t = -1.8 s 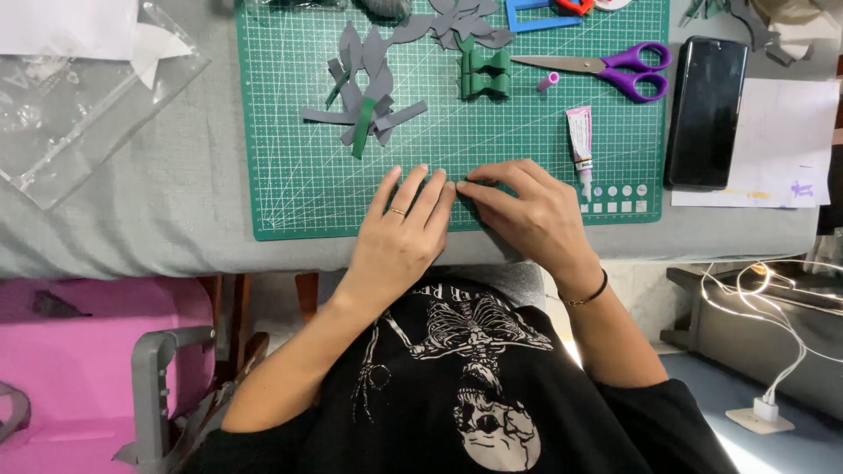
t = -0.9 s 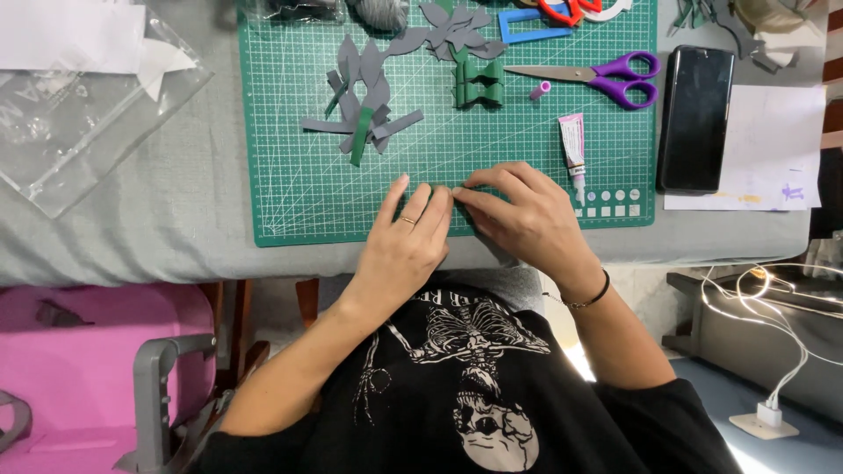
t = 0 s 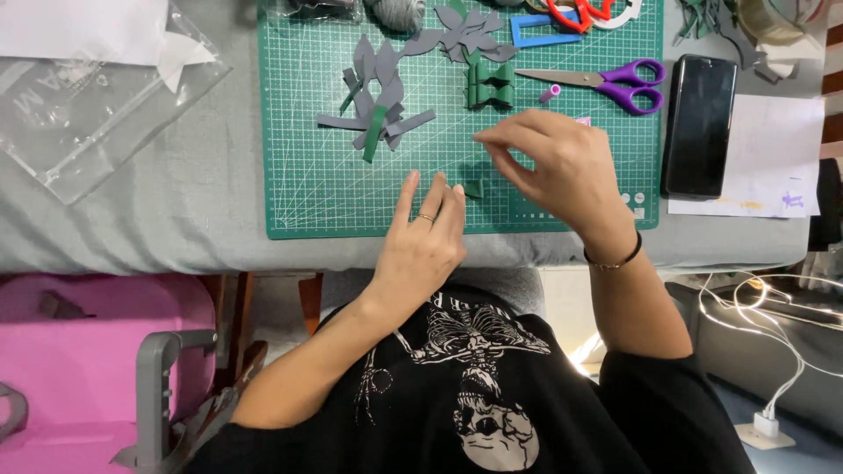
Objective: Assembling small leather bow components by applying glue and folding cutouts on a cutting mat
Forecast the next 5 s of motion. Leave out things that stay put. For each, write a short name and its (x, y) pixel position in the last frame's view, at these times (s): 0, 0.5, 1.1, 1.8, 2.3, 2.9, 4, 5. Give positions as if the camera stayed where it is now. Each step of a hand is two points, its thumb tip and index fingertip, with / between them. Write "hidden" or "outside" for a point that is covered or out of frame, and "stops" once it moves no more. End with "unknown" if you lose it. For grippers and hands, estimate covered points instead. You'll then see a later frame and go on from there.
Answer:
pink and white glue tube: (582, 122) (582, 122) (582, 122) (582, 122) (582, 122) (616, 149) (638, 173) (598, 172)
gray and green leather bow cutout: (391, 90) (391, 90) (403, 79) (520, 181) stops
small folded green leather bow: (468, 190) (462, 190) (459, 191) (470, 190) (478, 191) (485, 191) (488, 183) (488, 183)
left hand: (445, 226)/(458, 190) (457, 233)/(455, 186) (457, 233)/(458, 186) (448, 234)/(459, 191) (448, 229)/(460, 189) (444, 228)/(460, 189) (468, 219)/(463, 207) (514, 243)/(535, 201)
right hand: (486, 145)/(481, 142) (416, 85)/(426, 78) (401, 68)/(410, 64) (519, 160)/(515, 123) (577, 169)/(613, 131) (596, 162)/(600, 148) (613, 176)/(609, 171) (565, 180)/(571, 179)

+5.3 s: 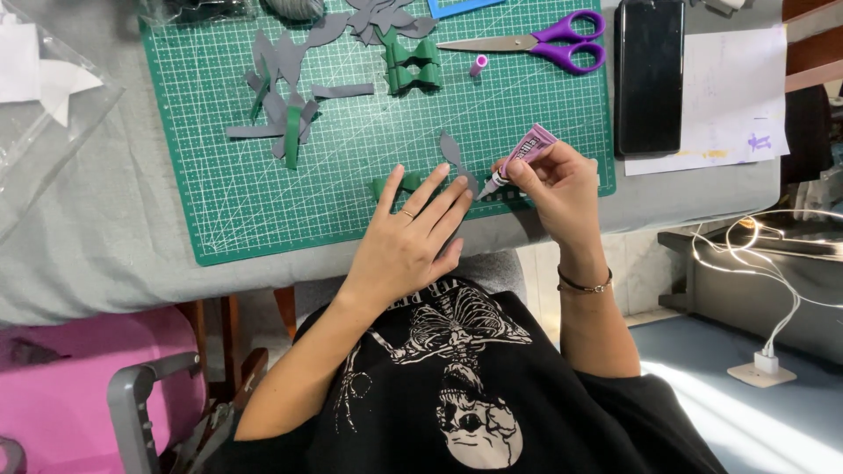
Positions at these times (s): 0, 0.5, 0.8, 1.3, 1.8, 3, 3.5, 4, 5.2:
pink and white glue tube: (522, 155) (521, 156) (522, 156) (525, 156) (554, 125) stops
left hand: (462, 237)/(474, 190) (461, 236)/(474, 191) (461, 234)/(473, 191) (461, 231)/(474, 192) (468, 176)/(461, 181) (468, 189)/(466, 181) (463, 183)/(464, 184) (469, 202)/(469, 200) (487, 262)/(479, 200)
right hand: (507, 162)/(516, 157) (507, 162)/(516, 155) (506, 163)/(515, 156) (510, 161)/(518, 156) (551, 126)/(561, 102) (492, 173)/(495, 168) (496, 183)/(498, 173) (483, 193)/(487, 185) (474, 191)/(483, 189)

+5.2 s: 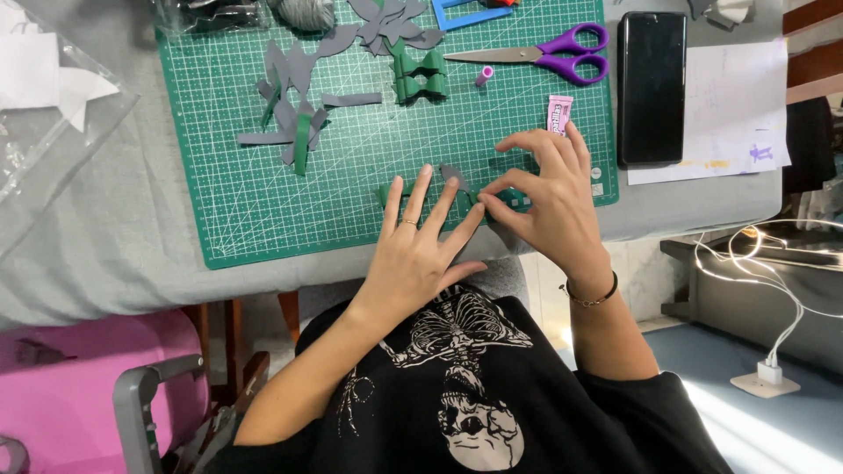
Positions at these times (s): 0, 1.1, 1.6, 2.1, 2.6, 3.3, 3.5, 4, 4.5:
left hand: (490, 266)/(483, 205) (490, 257)/(477, 206) (481, 247)/(476, 205) stops

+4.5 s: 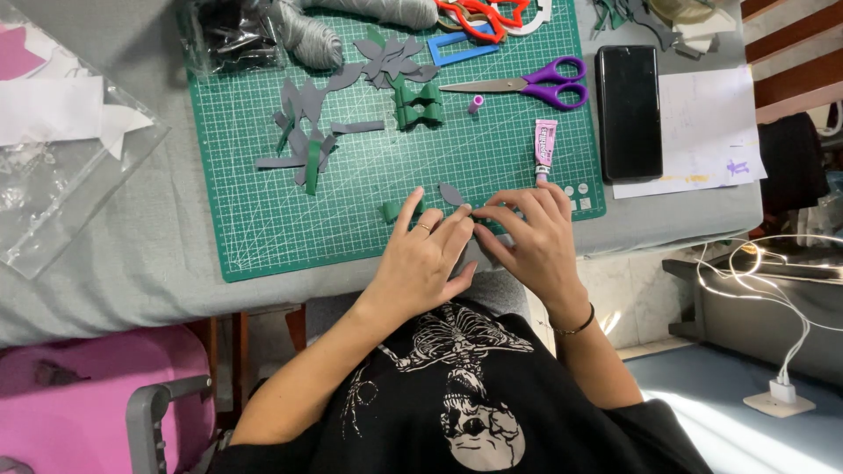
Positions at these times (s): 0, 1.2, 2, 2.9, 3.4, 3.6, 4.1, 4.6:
pink and white glue tube: (544, 149) (544, 149) (544, 149) (543, 145) (539, 156) (564, 166) (534, 172) (529, 171)
gray and green leather bow cutout: (454, 199) (455, 198) (463, 202) (475, 189) stops
left hand: (475, 259)/(470, 223) (475, 259)/(470, 221) (444, 200)/(457, 173) (465, 226)/(474, 218) (471, 236)/(486, 210) (468, 244)/(486, 212) (459, 235)/(485, 209) (460, 236)/(486, 209)
right hand: (475, 219)/(479, 212) (473, 219)/(478, 208) (471, 220)/(476, 209) (516, 163)/(549, 130) (545, 165)/(548, 158) (554, 171)/(566, 161) (529, 170)/(533, 164) (518, 171)/(526, 165)

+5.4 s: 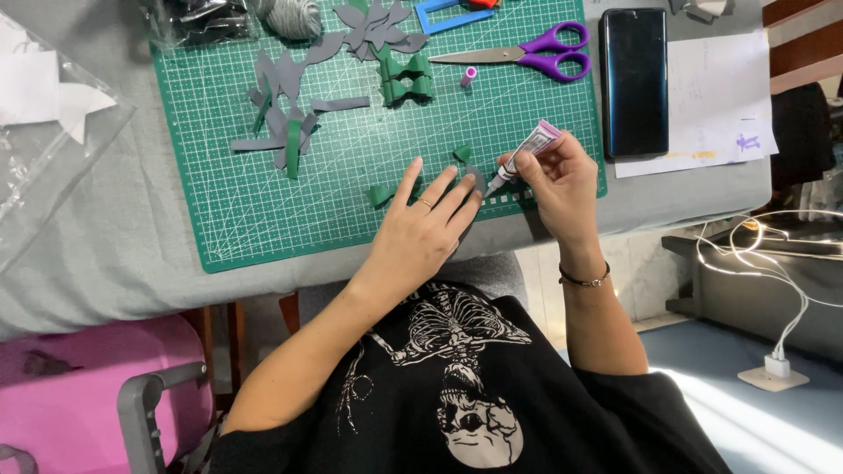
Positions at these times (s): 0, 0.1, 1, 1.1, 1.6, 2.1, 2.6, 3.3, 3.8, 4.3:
pink and white glue tube: (527, 153) (527, 153) (549, 135) (543, 135) (543, 123) stops
gray and green leather bow cutout: (469, 166) (469, 166) (465, 156) (465, 156) (474, 168) (474, 173) (471, 176) (477, 206) (472, 203) (468, 196)
left hand: (454, 220)/(480, 195) (454, 220)/(479, 195) (477, 182)/(475, 187) (469, 178)/(469, 188) (467, 177)/(461, 191) (457, 168)/(460, 179) (454, 173)/(455, 187) (468, 202)/(455, 217) (473, 208)/(464, 211) (471, 239)/(467, 211)
right hand: (515, 153)/(523, 148) (516, 154)/(524, 150) (548, 135)/(556, 113) (542, 135)/(551, 106) (527, 144)/(526, 130) (490, 164)/(483, 162) (484, 177)/(484, 173) (484, 216)/(486, 203) (482, 212)/(480, 206) (482, 203)/(488, 205)

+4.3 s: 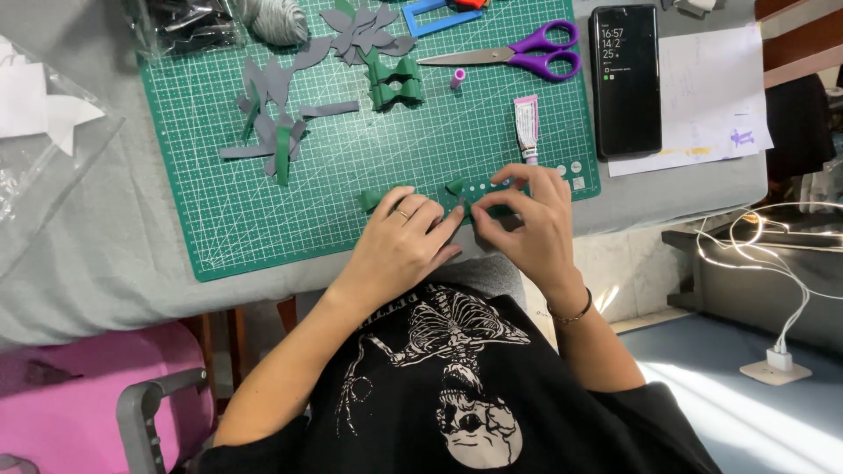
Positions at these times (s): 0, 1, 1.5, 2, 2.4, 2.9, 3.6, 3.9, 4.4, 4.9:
left hand: (463, 241)/(458, 213) (461, 245)/(461, 215) (460, 242)/(465, 211) (456, 244)/(466, 215) (452, 246)/(462, 223) (450, 245)/(458, 223) (450, 223)/(457, 216) (459, 214)/(463, 209) (456, 203)/(460, 203) (475, 242)/(476, 209)
right hand: (474, 204)/(480, 206) (471, 199)/(476, 203) (471, 200)/(476, 203) (473, 200)/(479, 203) (529, 178)/(532, 181) (484, 218)/(489, 221) (524, 190)/(530, 195) (543, 140)/(552, 120) (521, 146)/(528, 120) (548, 134)/(551, 121)

